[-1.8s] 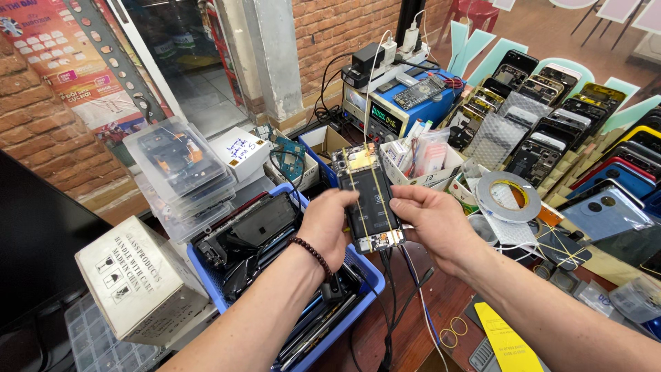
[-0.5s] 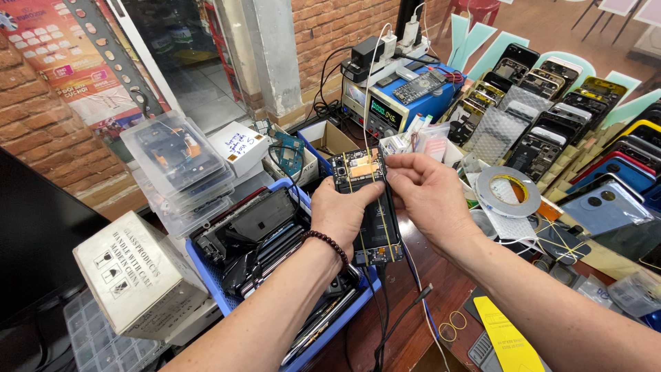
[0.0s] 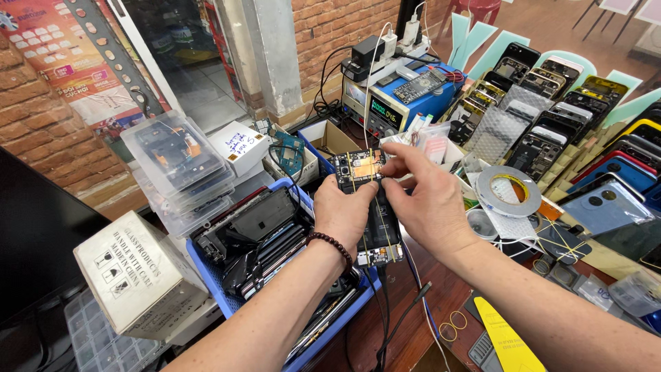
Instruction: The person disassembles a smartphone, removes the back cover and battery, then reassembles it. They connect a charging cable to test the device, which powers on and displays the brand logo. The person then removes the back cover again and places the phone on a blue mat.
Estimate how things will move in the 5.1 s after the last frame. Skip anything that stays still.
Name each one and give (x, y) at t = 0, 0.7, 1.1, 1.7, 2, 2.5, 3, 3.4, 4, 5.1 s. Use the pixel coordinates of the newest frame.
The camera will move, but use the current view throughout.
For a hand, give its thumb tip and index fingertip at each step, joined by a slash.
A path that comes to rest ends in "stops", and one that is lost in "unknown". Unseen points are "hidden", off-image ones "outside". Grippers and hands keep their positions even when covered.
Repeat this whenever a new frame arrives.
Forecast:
opened smartphone with rubber bands: (369, 207) (367, 206) (370, 206) (332, 179) (326, 174) (362, 209) (365, 210) (368, 210) (373, 205) (376, 204)
black charging cable: (385, 310) (385, 310) (385, 310) (390, 290) (392, 281) (408, 288) stops
left hand: (375, 183)/(365, 177) (374, 184)/(359, 178) (376, 183)/(362, 178) (325, 156)/(313, 156) (322, 148)/(312, 146) (366, 191)/(356, 183) (369, 189)/(358, 183) (373, 189)/(359, 183) (378, 183)/(364, 180) (380, 181)/(372, 175)
right hand: (390, 182)/(388, 145) (387, 183)/(381, 148) (387, 181)/(383, 148) (362, 230)/(371, 228) (377, 225)/(378, 210) (381, 179)/(376, 176) (378, 181)/(376, 177) (377, 181)/(376, 177) (381, 175)/(380, 172) (388, 169)/(385, 167)

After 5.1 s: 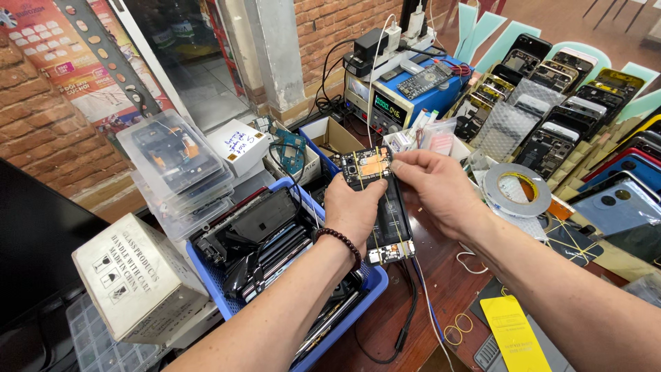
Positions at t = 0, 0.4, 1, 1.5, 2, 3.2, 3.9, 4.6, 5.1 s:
opened smartphone with rubber bands: (380, 205) (378, 204) (379, 203) (379, 204) (381, 206) (459, 261) (543, 362) outside outside
left hand: (384, 181)/(376, 175) (382, 179)/(373, 174) (382, 176)/(374, 170) (381, 179)/(374, 174) (383, 182)/(375, 177) (476, 239)/(474, 229) (540, 341)/(539, 331) (564, 352)/(566, 349) outside
right hand: (393, 169)/(389, 166) (393, 179)/(390, 166) (391, 177)/(388, 161) (392, 178)/(393, 165) (392, 170)/(396, 165) (487, 226)/(486, 221) outside outside outside

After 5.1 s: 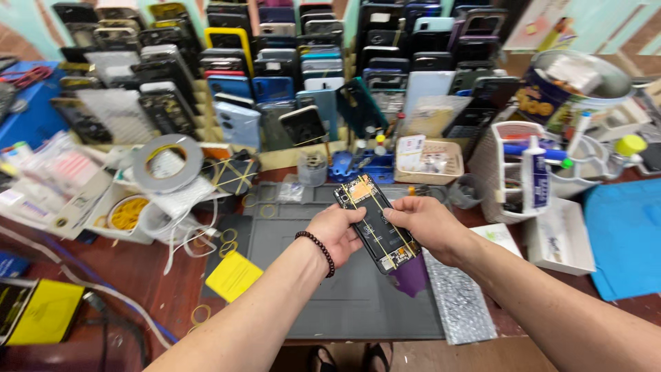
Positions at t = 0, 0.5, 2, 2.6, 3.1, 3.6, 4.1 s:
opened smartphone with rubber bands: (378, 223) (508, 227) outside outside outside outside outside
left hand: (363, 209)/(364, 201) (494, 208)/(492, 198) (660, 225)/(637, 222) outside (660, 221)/(634, 213) (653, 221)/(630, 208) (660, 222)/(639, 211)
right hand: (386, 212)/(384, 218) (524, 213)/(513, 219) outside outside outside outside outside

